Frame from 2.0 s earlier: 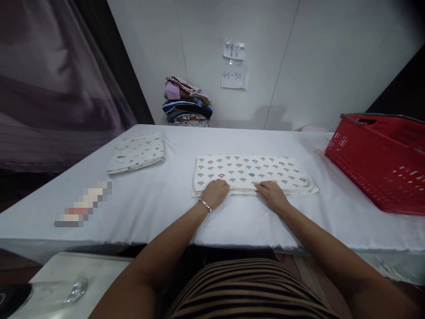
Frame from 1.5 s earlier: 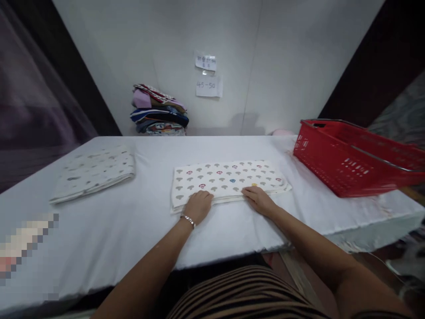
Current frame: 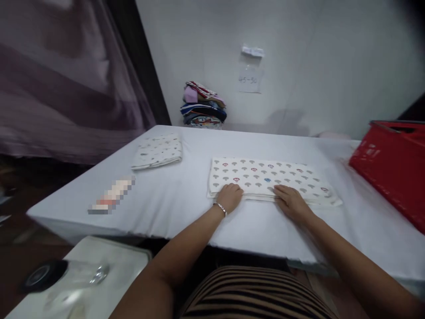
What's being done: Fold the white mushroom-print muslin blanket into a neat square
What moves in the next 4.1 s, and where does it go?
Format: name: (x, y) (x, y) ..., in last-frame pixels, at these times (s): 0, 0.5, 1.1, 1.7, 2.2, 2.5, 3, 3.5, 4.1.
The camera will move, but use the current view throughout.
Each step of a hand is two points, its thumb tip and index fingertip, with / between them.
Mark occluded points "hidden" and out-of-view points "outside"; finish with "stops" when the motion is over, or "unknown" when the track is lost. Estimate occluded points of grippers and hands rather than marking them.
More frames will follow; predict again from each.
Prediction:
white mushroom-print muslin blanket: (269, 180) (270, 181) (270, 181) (270, 180) (269, 181) (260, 180) (260, 178) (256, 179) (256, 182)
left hand: (240, 196)/(241, 196) (202, 196)/(205, 194) (208, 198)/(207, 200) (205, 195)/(206, 196) (207, 193)/(209, 196) (206, 191)/(208, 194) (213, 188)/(218, 179) (232, 168)/(223, 160) unknown
right hand: (275, 198)/(269, 190) (251, 202)/(247, 191) (212, 194)/(213, 195) (210, 197)/(209, 196) (251, 198)/(244, 195) (314, 199)/(308, 195) (309, 194)/(307, 187) (282, 168)/(284, 162) (293, 171)/(297, 165)

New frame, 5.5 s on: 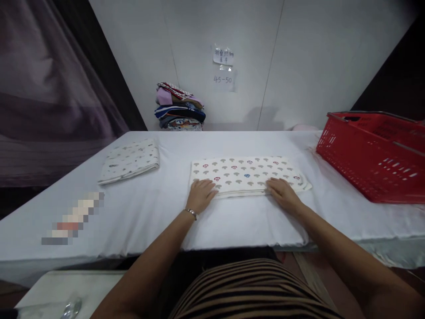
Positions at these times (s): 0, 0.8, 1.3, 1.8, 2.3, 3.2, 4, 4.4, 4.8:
left hand: (216, 190)/(216, 185) (226, 192)/(227, 192) (232, 190)/(231, 191) (232, 190)/(230, 193) (231, 192)/(230, 194) (230, 193)/(230, 193) (205, 189)/(205, 192) (197, 184)/(190, 179) (197, 181)/(189, 177)
right hand: (270, 188)/(264, 183) (258, 190)/(252, 186) (256, 190)/(251, 188) (257, 189)/(252, 188) (258, 191)/(250, 188) (291, 190)/(285, 185) (238, 182)/(236, 176) (225, 176)/(227, 169) (236, 170)/(238, 163)

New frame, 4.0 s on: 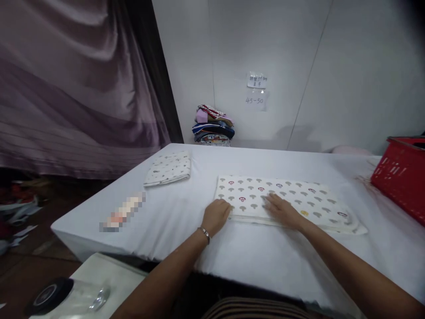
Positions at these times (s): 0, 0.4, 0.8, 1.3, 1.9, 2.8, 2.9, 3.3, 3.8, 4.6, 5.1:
white mushroom-print muslin blanket: (282, 200) (279, 200) (271, 199) (268, 197) (267, 198) (259, 195) (260, 196) (260, 196) (253, 195) (258, 196) (258, 194)
left hand: (230, 207)/(230, 209) (223, 199)/(217, 193) (223, 196)/(215, 191) (225, 195)/(217, 191) (226, 194)/(215, 191) (215, 186)/(205, 180) (215, 186)/(205, 180) (215, 190)/(206, 182) (211, 194)/(206, 183) (210, 192)/(206, 184) (211, 188)/(206, 180)
right hand: (266, 205)/(263, 197) (252, 195)/(253, 188) (264, 191)/(267, 183) (276, 190)/(277, 183) (347, 209)/(353, 215) (325, 213)/(334, 218) (324, 214)/(334, 219) unknown

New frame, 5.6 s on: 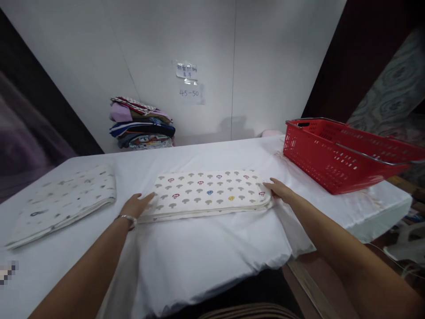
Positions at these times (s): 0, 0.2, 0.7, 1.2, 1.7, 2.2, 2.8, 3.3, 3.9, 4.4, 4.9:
right hand: (263, 184)/(270, 179) (258, 179)/(265, 171) (259, 179)/(265, 171) (257, 182)/(266, 177) (261, 186)/(266, 175) (236, 210)/(232, 210) (234, 209)/(229, 208) (234, 211)/(229, 210) stops

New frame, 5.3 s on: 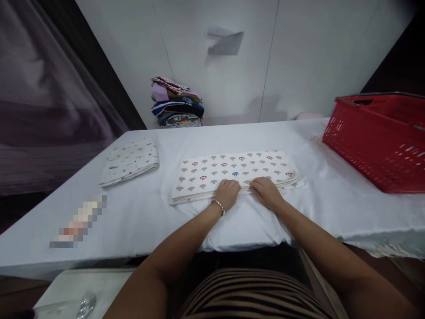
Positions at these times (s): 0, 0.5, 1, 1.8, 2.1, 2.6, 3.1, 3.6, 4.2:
left hand: (238, 188)/(239, 190) (242, 189)/(241, 188) (241, 187)/(240, 188) (242, 189)/(242, 189) (239, 191)/(240, 189) (222, 193)/(223, 190) (220, 195)/(222, 194) (191, 199)/(197, 194) (181, 203)/(187, 195)
right hand: (251, 189)/(249, 186) (252, 187)/(251, 188) (278, 185)/(270, 181) (279, 190)/(272, 185) (280, 189)/(272, 185) (255, 189)/(248, 185) (246, 192)/(239, 188) (229, 192)/(222, 190) (228, 194)/(222, 192)

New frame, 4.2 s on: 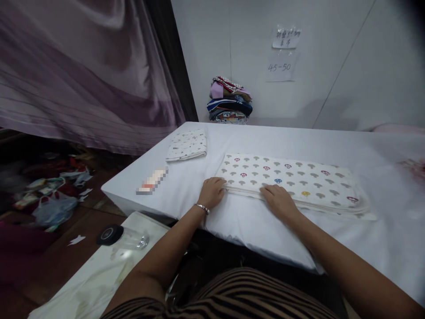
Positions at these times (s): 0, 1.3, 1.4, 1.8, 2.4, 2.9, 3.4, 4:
white mushroom-print muslin blanket: (286, 181) (286, 180) (286, 180) (286, 181) (286, 181) (286, 181) (280, 179) (273, 175)
left hand: (222, 189)/(227, 184) (231, 188)/(231, 189) (231, 188)/(231, 188) (230, 188)/(231, 185) (227, 189)/(232, 188) (227, 191)/(231, 190) (240, 189)/(240, 190) (243, 181)/(236, 189)
right hand: (267, 195)/(261, 191) (256, 190)/(252, 190) (255, 190)/(252, 190) (254, 190)/(252, 191) (253, 191)/(252, 191) (254, 192)/(251, 191) (255, 193)/(252, 191) (355, 208)/(346, 205)

